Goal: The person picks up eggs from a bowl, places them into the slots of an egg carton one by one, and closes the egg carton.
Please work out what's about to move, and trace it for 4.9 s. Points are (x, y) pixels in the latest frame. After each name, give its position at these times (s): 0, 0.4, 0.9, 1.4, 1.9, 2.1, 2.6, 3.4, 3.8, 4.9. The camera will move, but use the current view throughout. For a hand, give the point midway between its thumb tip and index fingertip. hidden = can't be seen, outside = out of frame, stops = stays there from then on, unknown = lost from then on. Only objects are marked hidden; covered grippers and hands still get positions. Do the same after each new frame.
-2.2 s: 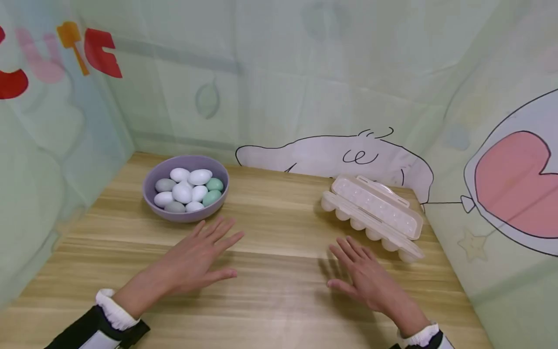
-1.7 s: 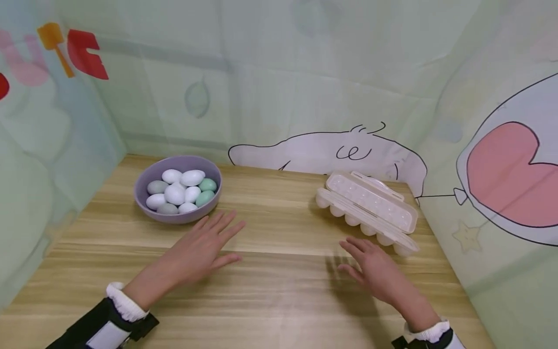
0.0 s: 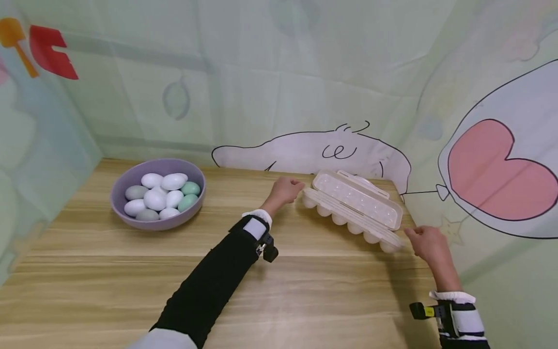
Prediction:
beige plastic egg carton: (353, 208) (354, 209) (352, 210) (351, 211) (342, 217) (336, 218) (319, 225) (292, 232) (282, 235) (275, 237)
left hand: (292, 185) (294, 188) (295, 194) (289, 202) (276, 219) (271, 226) (253, 237) (223, 252) (210, 256) (202, 260)
right hand: (396, 229) (394, 231) (386, 240) (381, 245) (376, 248) (372, 249) (357, 253) (335, 255) (326, 256) (321, 258)

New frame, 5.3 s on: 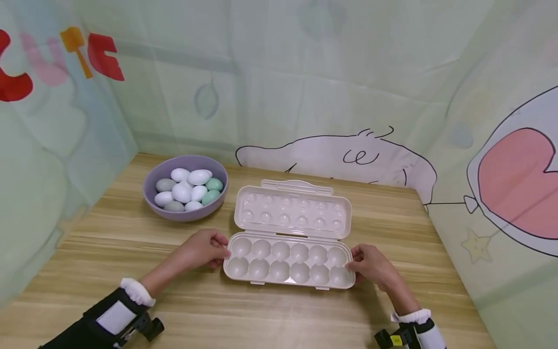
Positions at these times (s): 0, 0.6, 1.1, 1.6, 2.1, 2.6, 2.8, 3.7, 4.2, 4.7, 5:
white egg: (200, 176) (200, 176) (200, 176) (200, 176) (200, 176) (203, 177) (204, 178) (207, 168) (210, 166) (227, 197) (234, 221)
left hand: (220, 250) (218, 239) (208, 203) (203, 179) (203, 177) (201, 179) (200, 179) (205, 166) (208, 162) (223, 192) (230, 216)

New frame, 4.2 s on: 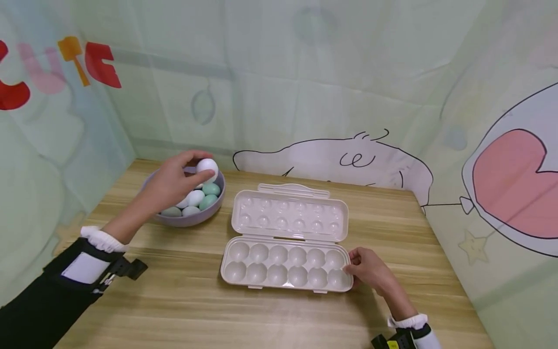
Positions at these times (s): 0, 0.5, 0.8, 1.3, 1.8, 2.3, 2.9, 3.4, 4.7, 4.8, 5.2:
white egg: (207, 171) (223, 201) (231, 224) (234, 241) (238, 247) stops
left hand: (205, 166) (220, 196) (227, 220) (229, 237) (234, 243) (235, 247) (235, 245) (233, 244) (190, 189) (186, 186) (174, 180)

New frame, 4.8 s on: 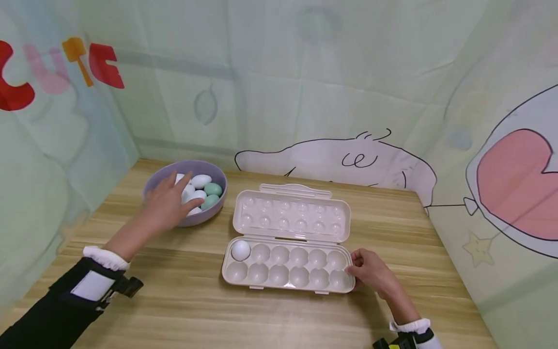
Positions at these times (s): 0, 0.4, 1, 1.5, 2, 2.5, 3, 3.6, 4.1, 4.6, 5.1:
white egg: hidden hidden hidden hidden hidden (188, 183) (203, 178) (225, 192) (233, 221) (232, 248) (232, 266)
left hand: (188, 185) (176, 179) (171, 192) (176, 191) (183, 194) (184, 182) (200, 175) (221, 189) (231, 219) (231, 246) (231, 262)

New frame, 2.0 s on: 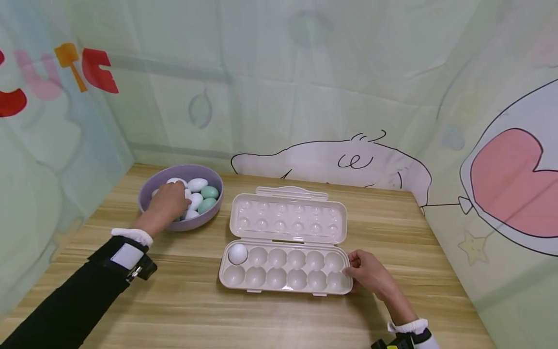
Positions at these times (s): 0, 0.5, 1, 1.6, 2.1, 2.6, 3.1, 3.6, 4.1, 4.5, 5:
white egg: hidden (183, 187) (199, 182) (221, 195) (230, 225) (229, 252) (230, 269) (231, 273) stops
left hand: (179, 198) (180, 185) (196, 178) (217, 192) (227, 222) (228, 249) (228, 265) (230, 269) stops

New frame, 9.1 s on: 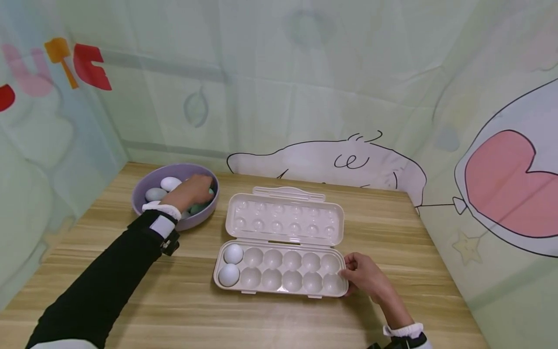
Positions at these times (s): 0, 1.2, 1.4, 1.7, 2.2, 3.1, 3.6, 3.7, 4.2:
green egg: (210, 192) (210, 171) (220, 173) (235, 176) (255, 200) (258, 248) (258, 255) stops
left hand: (202, 192) (210, 164) (221, 163) (236, 174) (255, 202) (254, 250) (251, 257) stops

